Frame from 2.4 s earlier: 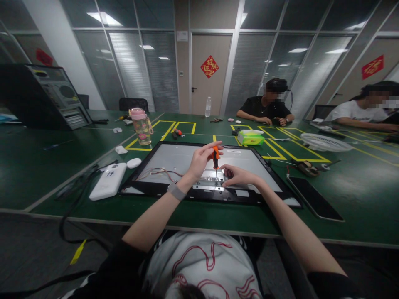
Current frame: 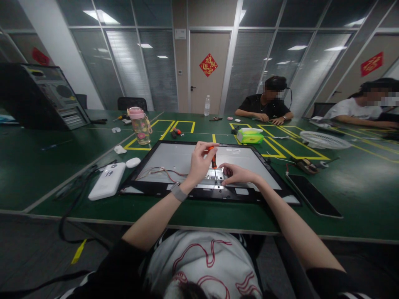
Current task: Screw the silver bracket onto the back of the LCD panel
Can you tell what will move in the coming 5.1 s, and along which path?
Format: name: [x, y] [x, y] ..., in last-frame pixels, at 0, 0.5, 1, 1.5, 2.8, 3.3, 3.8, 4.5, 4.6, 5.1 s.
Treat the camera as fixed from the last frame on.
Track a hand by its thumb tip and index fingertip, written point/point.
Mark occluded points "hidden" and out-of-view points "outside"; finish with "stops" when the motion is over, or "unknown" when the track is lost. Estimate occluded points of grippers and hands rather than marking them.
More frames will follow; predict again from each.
orange and black screwdriver: [214, 163] [213, 162] [216, 163] [215, 163] [214, 162] [215, 162] [216, 163] [215, 162] [214, 160] [194, 157]
left hand: [216, 148]/[219, 147] [215, 148]/[218, 147] [218, 151]/[222, 146] [216, 149]/[220, 148] [212, 147]/[218, 143] [215, 148]/[220, 144] [217, 149]/[223, 146] [217, 151]/[222, 143] [218, 155]/[221, 143] [200, 149]/[193, 137]

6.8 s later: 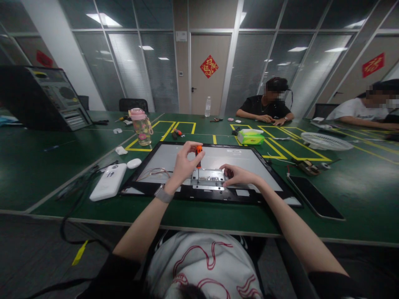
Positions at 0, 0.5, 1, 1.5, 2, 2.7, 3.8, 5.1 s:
left hand: [203, 153]/[201, 147] [197, 148]/[200, 150] [198, 146]/[200, 145] [200, 149]/[200, 144] [195, 146]/[197, 143] [195, 145]/[198, 145] [193, 145]/[200, 142] [201, 149]/[198, 148]

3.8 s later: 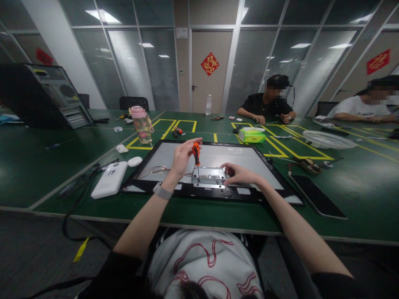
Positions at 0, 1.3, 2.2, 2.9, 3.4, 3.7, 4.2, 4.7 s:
left hand: [194, 143]/[200, 140] [202, 147]/[199, 146] [201, 146]/[202, 141] stops

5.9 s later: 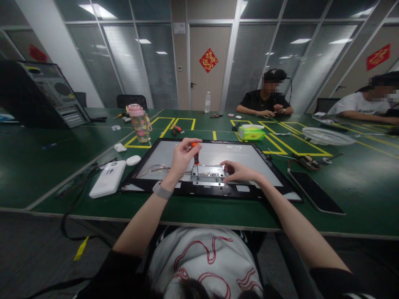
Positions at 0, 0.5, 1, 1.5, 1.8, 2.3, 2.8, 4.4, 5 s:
left hand: [200, 145]/[201, 142] [200, 145]/[202, 141] [200, 144]/[199, 142] [194, 141]/[198, 142] stops
right hand: [223, 182]/[220, 168] [223, 182]/[219, 168] [223, 182]/[219, 168] [223, 182]/[219, 168] [223, 182]/[219, 168] [223, 182]/[220, 168] [225, 182]/[220, 167] [316, 185]/[329, 182] [328, 202]/[326, 186]

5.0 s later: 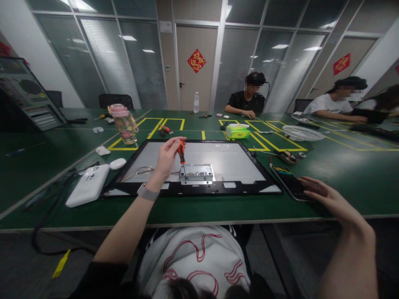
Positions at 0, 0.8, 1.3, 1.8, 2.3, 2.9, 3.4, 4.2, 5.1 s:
right hand: [304, 192]/[302, 178] [341, 185]/[353, 197] [358, 200]/[362, 206] [367, 196]/[371, 213] [349, 228]/[333, 225] [240, 230]/[236, 227] [223, 184]/[220, 184] [210, 177]/[203, 164] [210, 177]/[203, 164]

